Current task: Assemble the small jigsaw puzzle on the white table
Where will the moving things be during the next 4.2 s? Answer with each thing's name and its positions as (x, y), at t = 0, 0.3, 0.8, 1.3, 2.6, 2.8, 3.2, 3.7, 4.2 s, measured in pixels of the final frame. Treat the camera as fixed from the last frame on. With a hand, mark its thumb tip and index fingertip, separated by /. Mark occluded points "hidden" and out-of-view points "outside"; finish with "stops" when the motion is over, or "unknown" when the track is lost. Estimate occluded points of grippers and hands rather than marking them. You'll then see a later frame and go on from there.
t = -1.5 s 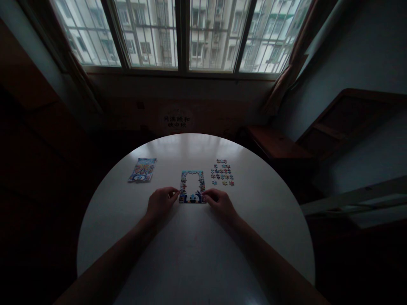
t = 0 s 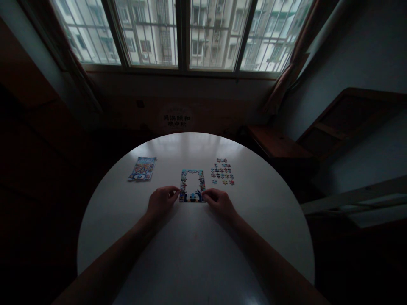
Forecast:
small colorful jigsaw piece: (179, 191) (179, 189) (178, 188) (179, 186) (180, 188) (179, 187) (180, 187) (187, 188) (188, 189)
right hand: (205, 196)/(201, 195) (205, 196)/(201, 195) (205, 196)/(201, 196) (205, 197)/(201, 196) (201, 181)/(196, 179) (203, 175)/(199, 175) (201, 184)/(197, 183) (192, 190)/(191, 191) (193, 190)/(192, 193)

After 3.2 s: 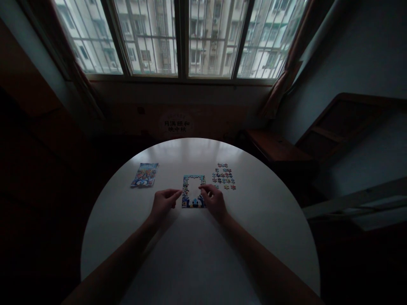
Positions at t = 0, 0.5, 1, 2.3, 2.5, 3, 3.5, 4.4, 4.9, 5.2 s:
small colorful jigsaw piece: (182, 192) (189, 194) (190, 195) hidden hidden hidden hidden hidden hidden hidden
left hand: (183, 192)/(182, 193) (186, 194)/(186, 196) (187, 195)/(187, 196) (188, 198)/(187, 201) stops
right hand: (202, 190)/(199, 189) (195, 196)/(193, 197) (195, 196)/(194, 198) (225, 186)/(224, 187) (224, 188)/(223, 189) (226, 186)/(225, 187) (225, 186)/(225, 189) (221, 189)/(221, 192) (221, 188)/(219, 186) (221, 187)/(221, 189)

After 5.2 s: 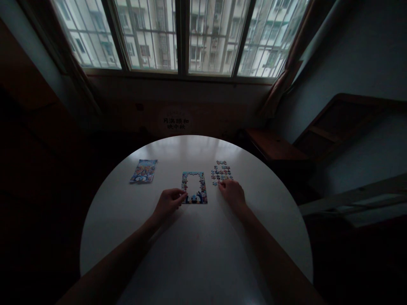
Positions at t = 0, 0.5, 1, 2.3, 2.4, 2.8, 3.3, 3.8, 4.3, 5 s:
right hand: (220, 184)/(219, 186) (220, 184)/(220, 186) (220, 183)/(220, 185) (221, 184)/(219, 185) (221, 184)/(219, 184) (221, 183)/(220, 185) (221, 183)/(220, 185) (219, 173)/(218, 173) (217, 172)/(217, 170) (216, 174)/(217, 172)

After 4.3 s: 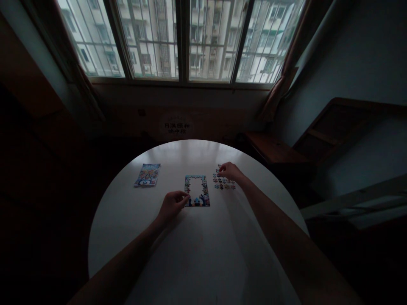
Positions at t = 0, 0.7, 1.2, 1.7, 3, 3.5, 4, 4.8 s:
small colorful jigsaw piece: (219, 175) (218, 173) (217, 174) (217, 174) (195, 198) stops
left hand: (190, 196)/(189, 199) (191, 197)/(190, 199) (191, 197)/(190, 199) (191, 197)/(190, 199) (194, 201)/(195, 200) (197, 204)/(197, 200) (198, 206)/(198, 203) (195, 201)/(195, 199)
right hand: (218, 175)/(219, 173) (218, 177)/(218, 175) (218, 177)/(218, 175) (218, 175)/(217, 173) (197, 200)/(197, 198) (201, 199)/(202, 196) (200, 201)/(200, 198) (199, 201)/(199, 201)

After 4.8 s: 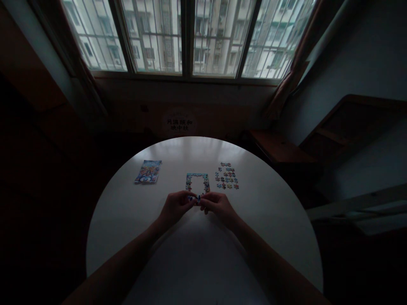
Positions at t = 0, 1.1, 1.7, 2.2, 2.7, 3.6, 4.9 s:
small colorful jigsaw piece: (198, 198) (210, 192) (200, 200) (198, 202) (199, 200) (191, 193) (199, 197)
left hand: (196, 201)/(196, 198) (194, 200)/(195, 198) (198, 205)/(200, 202) (199, 209)/(202, 204) (199, 208)/(198, 205) (189, 195)/(190, 196) (197, 204)/(201, 205)
right hand: (201, 200)/(200, 200) (211, 191)/(214, 193) (203, 200)/(204, 200) (201, 204)/(199, 191) (202, 202)/(200, 190) (216, 187)/(214, 185) (201, 199)/(201, 195)

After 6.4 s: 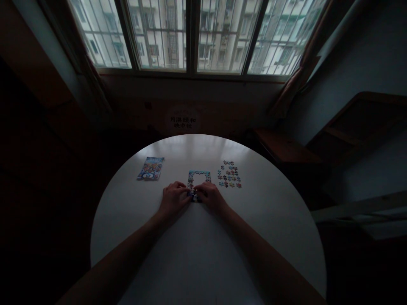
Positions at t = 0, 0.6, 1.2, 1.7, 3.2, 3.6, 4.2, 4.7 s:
left hand: (191, 196)/(192, 191) (191, 196)/(192, 192) (191, 197)/(192, 191) (195, 203)/(197, 193) stops
right hand: (196, 192)/(192, 190) (196, 193)/(193, 188) (202, 189)/(197, 188) (210, 186)/(207, 183) stops

